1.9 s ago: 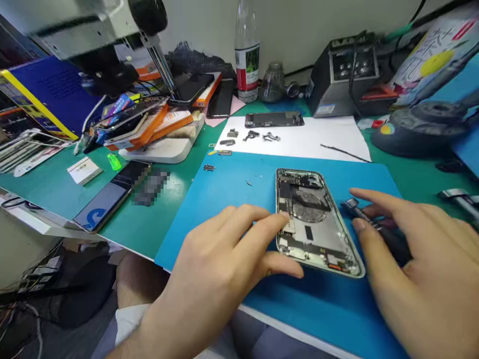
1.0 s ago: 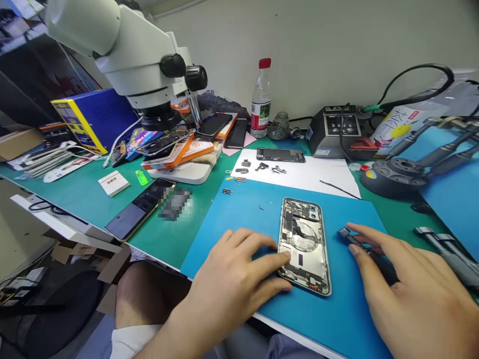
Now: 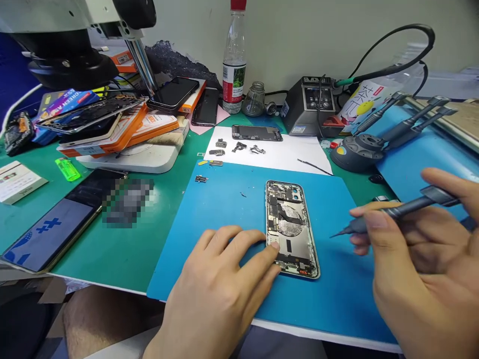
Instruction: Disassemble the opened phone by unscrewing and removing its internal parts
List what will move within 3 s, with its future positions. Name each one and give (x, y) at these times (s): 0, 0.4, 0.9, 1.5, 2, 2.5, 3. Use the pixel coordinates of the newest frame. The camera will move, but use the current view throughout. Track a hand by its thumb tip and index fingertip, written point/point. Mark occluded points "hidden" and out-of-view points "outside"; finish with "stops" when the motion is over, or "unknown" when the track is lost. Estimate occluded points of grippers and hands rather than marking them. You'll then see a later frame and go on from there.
gray fine-tip precision screwdriver: (389, 213) (333, 221) (314, 229) (356, 225) (358, 224) (319, 205) (302, 207)
left hand: (275, 260)/(280, 247) (259, 253)/(271, 245) (259, 251)/(270, 248) (266, 254)/(272, 247) (264, 246)/(270, 246) (270, 250)/(276, 244) (263, 251)/(273, 242)
right hand: (352, 213)/(420, 163) (307, 224)/(344, 177) (293, 235)/(316, 194) (318, 227)/(382, 176) (327, 227)/(390, 180) (300, 213)/(331, 162) (285, 215)/(300, 174)

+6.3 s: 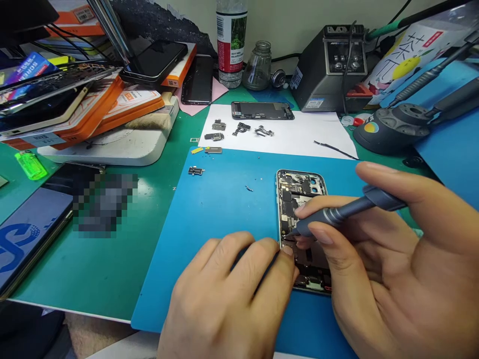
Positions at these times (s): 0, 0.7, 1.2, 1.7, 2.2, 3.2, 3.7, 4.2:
gray fine-tip precision screwdriver: (344, 212) (342, 214) (342, 214) (330, 216) (324, 216) (377, 215) (400, 217) (413, 218)
left hand: (282, 266)/(289, 255) (279, 265)/(287, 253) (281, 266)/(289, 254) (277, 269)/(288, 253) (283, 263)/(288, 253) (277, 251)/(282, 245) (231, 211)/(243, 210) (187, 178)/(197, 174)
right hand: (314, 217)/(335, 163) (306, 218)/(350, 150) (304, 224)/(345, 156) (298, 230)/(320, 192) (297, 236)/(315, 190) (336, 232)/(417, 157) unknown

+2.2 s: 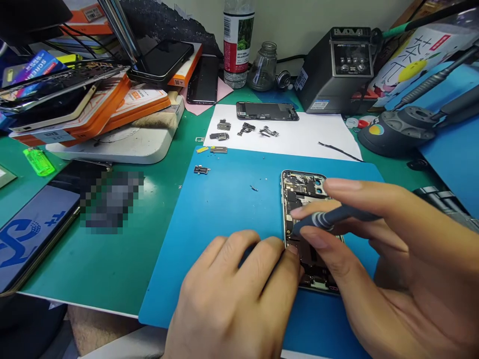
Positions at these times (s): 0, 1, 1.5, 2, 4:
gray fine-tip precision screwdriver: (333, 216) (387, 216) (407, 220) (418, 221) hidden
small black rectangular phone module: (201, 170) (201, 170) (201, 170) (200, 171) (229, 247)
left hand: (289, 262)/(294, 253) (284, 250)/(288, 245) (238, 211)/(249, 210) (194, 177)/(204, 173) (224, 240)/(223, 228)
right hand: (304, 236)/(326, 190) (345, 232)/(428, 160) unknown

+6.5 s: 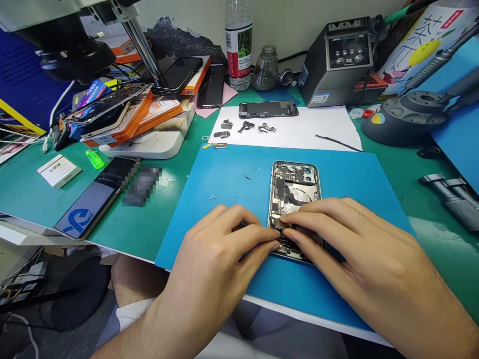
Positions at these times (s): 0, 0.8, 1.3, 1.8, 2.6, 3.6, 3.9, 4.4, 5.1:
left hand: (274, 238)/(280, 236) (269, 251)/(288, 238) (268, 252)/(287, 242) (267, 256)/(283, 243) (264, 252)/(283, 242) stops
right hand: (294, 234)/(285, 223) (294, 232)/(283, 220) (291, 232)/(282, 220) (294, 230)/(283, 218) (308, 251)/(282, 234) (321, 271)/(281, 240) (319, 254)/(276, 237) (322, 248)/(279, 237) (307, 237)/(288, 229)

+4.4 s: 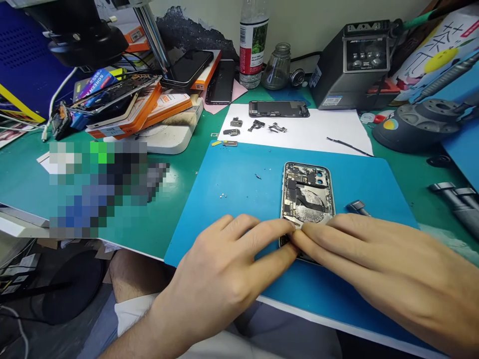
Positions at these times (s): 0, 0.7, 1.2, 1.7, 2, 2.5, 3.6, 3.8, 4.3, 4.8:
gray precision screwdriver with silver bit: (460, 207) (460, 207) (460, 207) (460, 207) outside outside (266, 193) (315, 194) (324, 200) (321, 204)
tiny silver screw: hidden hidden hidden hidden hidden hidden (212, 196) (253, 207) (262, 215) (261, 222)
left hand: (279, 253)/(296, 246) (279, 256)/(302, 246) (276, 253)/(301, 245) (270, 236)/(257, 257) (267, 235)/(254, 258) (187, 212)/(189, 237) (193, 193)/(205, 191) (215, 212)/(223, 190) (266, 219)/(276, 209) (261, 226)/(282, 211)
right hand: (341, 254)/(294, 240) (322, 242)/(303, 233) (333, 234)/(311, 222) outside outside (449, 138)/(424, 136) (279, 181)/(271, 172) (323, 177)/(322, 149) (329, 193)/(326, 152) (327, 192)/(319, 157)

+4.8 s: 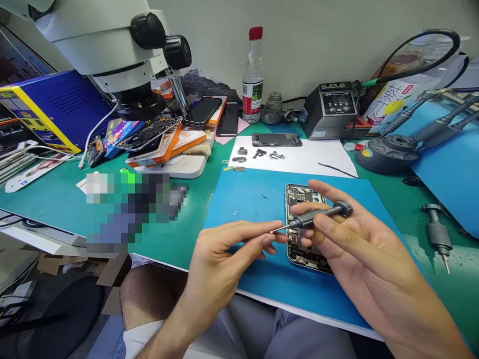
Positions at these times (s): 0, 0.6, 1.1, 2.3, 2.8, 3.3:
gray precision screwdriver with silver bit: (313, 217) (310, 220) (382, 205) (327, 226) (316, 226) hidden
tiny silver screw: (271, 232) (270, 239) (308, 211) hidden hidden hidden
left hand: (272, 235)/(286, 223) (274, 241)/(286, 228) (290, 245)/(297, 244) (294, 230)/(288, 233) (294, 230)/(287, 233) (295, 237)/(292, 236)
right hand: (314, 209)/(309, 183) (312, 211)/(304, 185) (362, 199)/(394, 163) (300, 233)/(319, 192) (295, 231)/(306, 193) unknown

